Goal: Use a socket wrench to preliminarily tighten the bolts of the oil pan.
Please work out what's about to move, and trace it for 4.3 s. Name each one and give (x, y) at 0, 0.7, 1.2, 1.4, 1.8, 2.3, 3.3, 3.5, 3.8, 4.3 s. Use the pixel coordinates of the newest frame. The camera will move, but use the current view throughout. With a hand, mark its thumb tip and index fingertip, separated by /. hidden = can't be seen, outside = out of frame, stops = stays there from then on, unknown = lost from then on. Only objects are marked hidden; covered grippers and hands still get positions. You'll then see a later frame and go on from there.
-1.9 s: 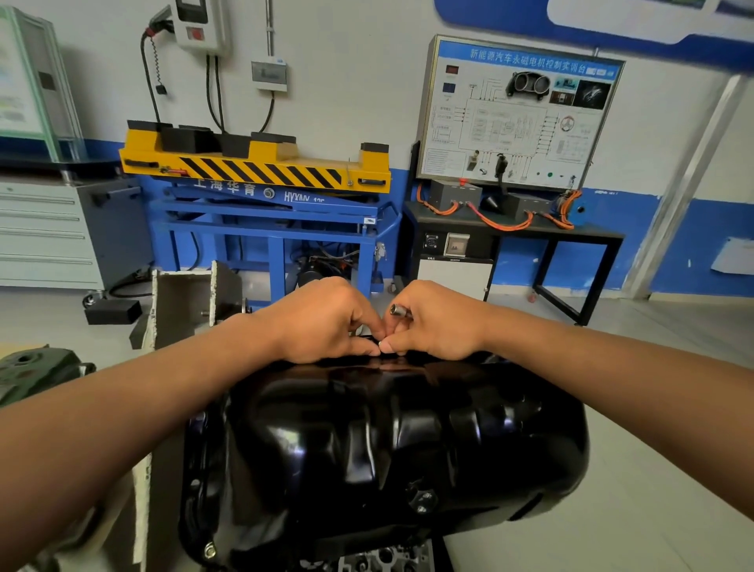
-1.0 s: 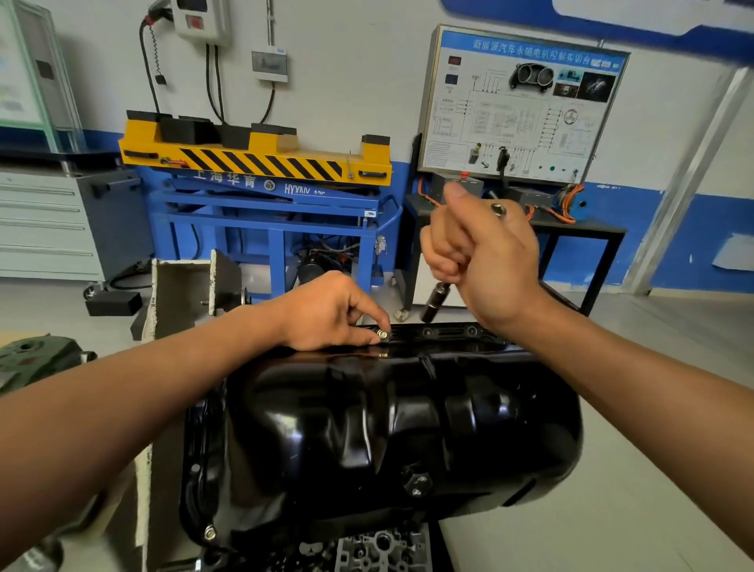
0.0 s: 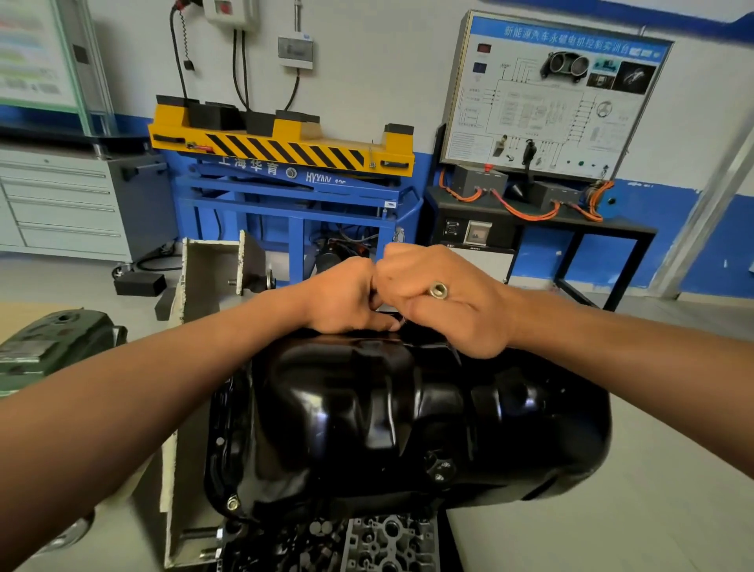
silver socket wrench with extension bar: (434, 294) (428, 334) (423, 335) (426, 334) (425, 337) (407, 334) (426, 337) (428, 336) (414, 337) (412, 335)
left hand: (398, 324)/(386, 317) (405, 321)/(422, 314) (403, 321)/(416, 316) (405, 321)/(416, 316) (402, 324)/(407, 318) stops
right hand: (393, 289)/(419, 317) (447, 337)/(444, 343) (462, 361)/(493, 372) (442, 341)/(466, 359) (465, 337)/(463, 345) (429, 375)/(467, 375) (425, 340)/(435, 338) (450, 356)/(474, 366) (432, 348)/(476, 364) (448, 380)/(464, 384)

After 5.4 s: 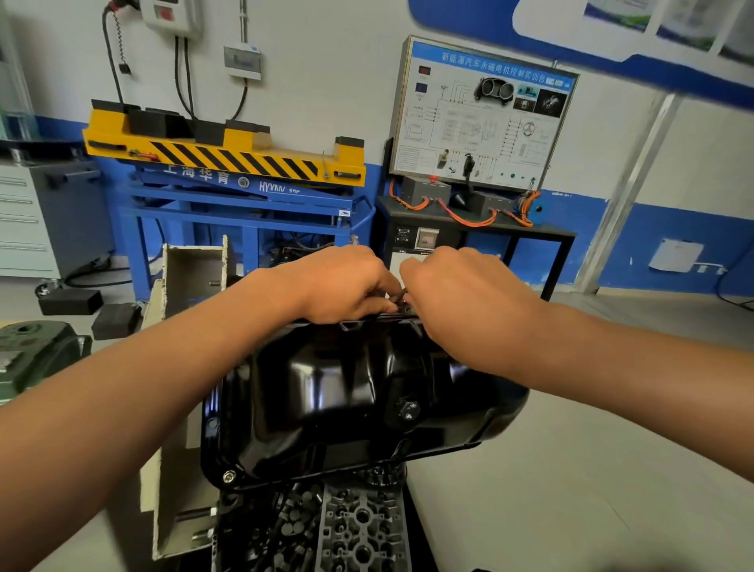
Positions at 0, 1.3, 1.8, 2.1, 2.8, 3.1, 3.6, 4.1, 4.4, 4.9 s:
silver socket wrench with extension bar: (403, 298) (405, 310) (440, 299) (436, 282) (454, 284) (461, 285) (469, 309) stops
small brass-coloured bolt: hidden (370, 312) (371, 309) (371, 308) (372, 305) (369, 290) (365, 298) (366, 298) (370, 301) (371, 309)
left hand: (396, 304)/(385, 320) (357, 311)/(370, 296) (379, 309)/(373, 299) (383, 309)/(379, 311) (377, 302)/(382, 303) (369, 292)/(377, 289) (368, 298)/(372, 292) (371, 295)/(376, 292) (373, 304)/(382, 298) (374, 311)/(382, 313)
right hand: (414, 289)/(424, 286) (416, 290)/(455, 312) (461, 270)/(480, 308) (458, 243)/(459, 268) (496, 235)/(486, 266) (501, 237)/(490, 268) (505, 293)/(495, 306) (498, 300)/(491, 309) stops

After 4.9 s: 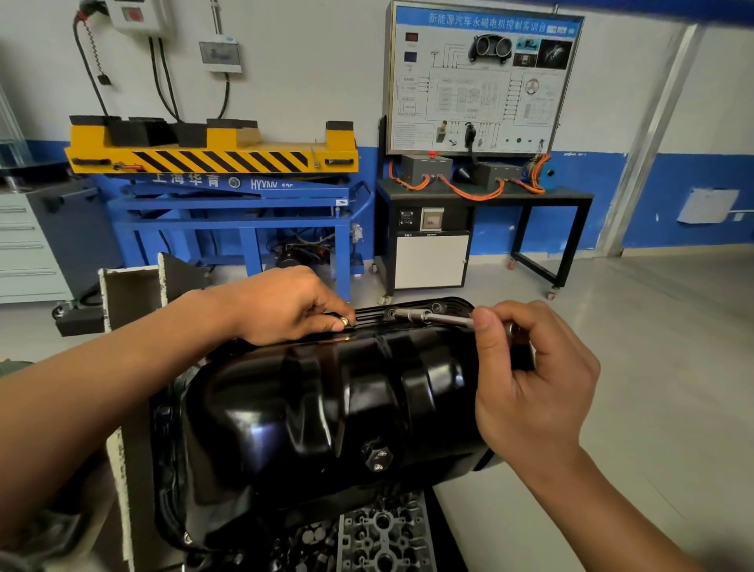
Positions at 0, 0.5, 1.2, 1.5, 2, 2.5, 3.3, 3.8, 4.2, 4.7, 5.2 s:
silver socket wrench with extension bar: (451, 320) (452, 320) (451, 320) (452, 320) (453, 321) (455, 322) (456, 321) (553, 257) (600, 277) (569, 279) (529, 268)
handful of small bolts: hidden hidden hidden hidden hidden hidden hidden hidden hidden (401, 263) (386, 295)
left hand: (347, 323)/(360, 323) (345, 322)/(360, 317) (351, 324)/(357, 316) (346, 320)/(362, 313) (351, 325)/(353, 315) (358, 326)/(367, 319) (353, 326)/(357, 322) (361, 326)/(364, 306) (350, 322)/(365, 332) (409, 206)/(450, 252) (397, 226)/(422, 281)
right hand: (489, 308)/(482, 320) (492, 310)/(482, 321) (494, 311)/(484, 321) (494, 310)/(483, 321) (494, 310)/(483, 321) (494, 310)/(483, 320) (499, 311)/(486, 320) (617, 225)/(604, 244) (633, 246)/(621, 268) (627, 224)/(615, 248) (603, 200)/(582, 225)

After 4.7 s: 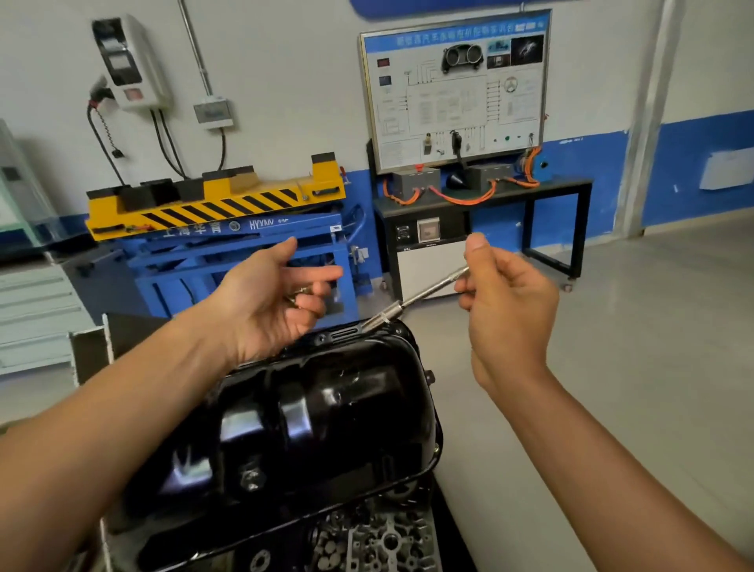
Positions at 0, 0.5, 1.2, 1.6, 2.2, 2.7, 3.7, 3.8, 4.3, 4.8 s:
silver socket wrench with extension bar: (426, 291) (391, 287) (346, 283) (339, 283) (344, 284) (345, 289) (361, 285) (360, 285) (361, 296) (324, 308)
small brass-coloured bolt: hidden hidden hidden hidden (297, 324) (297, 319) (295, 305) (292, 304) (303, 322) (313, 334)
handful of small bolts: (298, 295) (293, 324) (273, 332) (264, 323) hidden hidden (265, 325) (263, 323) hidden hidden
left hand: (300, 243)/(344, 278) (292, 262)/(329, 307) (288, 332)/(305, 311) (288, 320)/(297, 298) (310, 311)/(304, 326) (304, 306)/(307, 326) (290, 305)/(320, 295) (290, 303)/(312, 299) (305, 325)/(308, 334) (318, 338)/(317, 340)
right hand: (472, 233)/(457, 258) (442, 216)/(426, 241) (389, 210)/(368, 239) (380, 217)/(361, 246) (384, 222)/(379, 260) (390, 222)/(378, 260) (418, 250)/(401, 269) (419, 251)/(401, 269) (414, 253)/(398, 276) (341, 271)/(335, 294)

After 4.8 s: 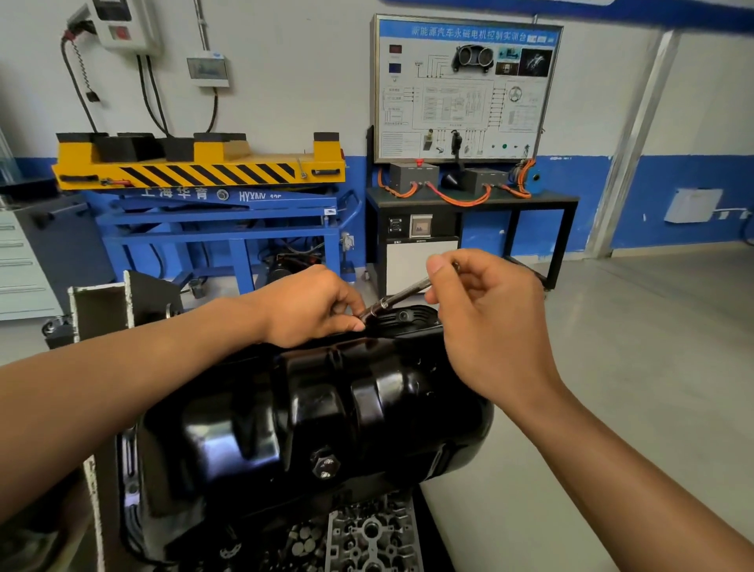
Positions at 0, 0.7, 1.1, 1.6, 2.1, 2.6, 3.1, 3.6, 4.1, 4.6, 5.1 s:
silver socket wrench with extension bar: (410, 291) (422, 297) (405, 302) (397, 302) (414, 290) (405, 299) (389, 311) (380, 314) (356, 327) (372, 331) (366, 336)
left hand: (367, 322)/(364, 324) (346, 311)/(340, 318) (355, 310)/(353, 310) (357, 309)/(353, 308) (356, 317)/(354, 318) (355, 319)/(356, 322) (364, 321)/(360, 317) (360, 325)/(361, 321) (361, 324)/(361, 324) (356, 322)/(347, 325) (357, 323)/(369, 347)
right hand: (435, 254)/(424, 278) (471, 260)/(459, 276) (406, 280)/(411, 299) (403, 285)/(402, 296) (459, 260)/(449, 269) (429, 277)/(421, 283) (391, 293)/(389, 309) (373, 305)/(377, 319) (341, 293)/(415, 332) (390, 340)/(399, 348) (372, 354)/(392, 342)

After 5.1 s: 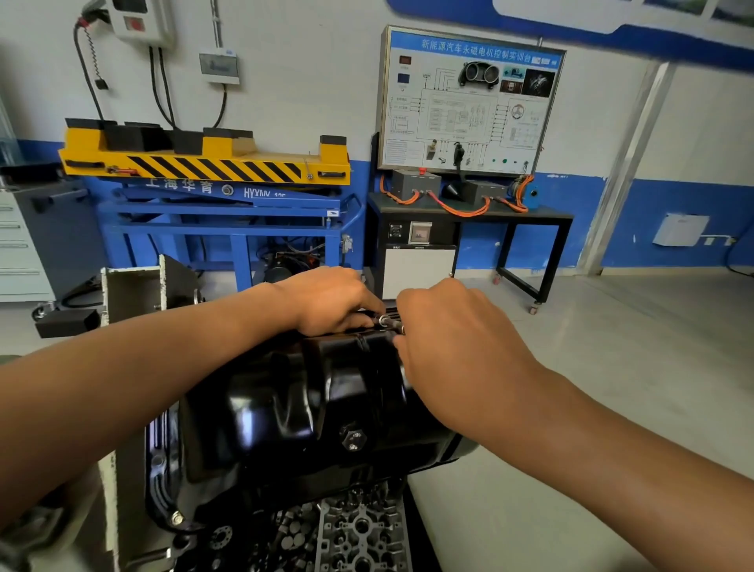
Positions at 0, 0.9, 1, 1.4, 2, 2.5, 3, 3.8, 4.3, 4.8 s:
left hand: (374, 317)/(389, 337) (368, 315)/(380, 314) (368, 314)/(378, 313) (367, 314)/(368, 317) (376, 317)/(377, 321) (376, 316)/(377, 321) (377, 316)/(379, 316) (395, 313)/(395, 314) (393, 311)/(386, 314) (390, 313)/(387, 310)
right hand: (395, 343)/(420, 330) (406, 347)/(394, 331) (402, 328)/(393, 325) (409, 337)/(407, 326) (408, 331)/(416, 326) (402, 330)/(413, 328) (389, 291)/(415, 313) (412, 301)/(428, 318) (417, 307)/(418, 317) (429, 311)/(420, 308)

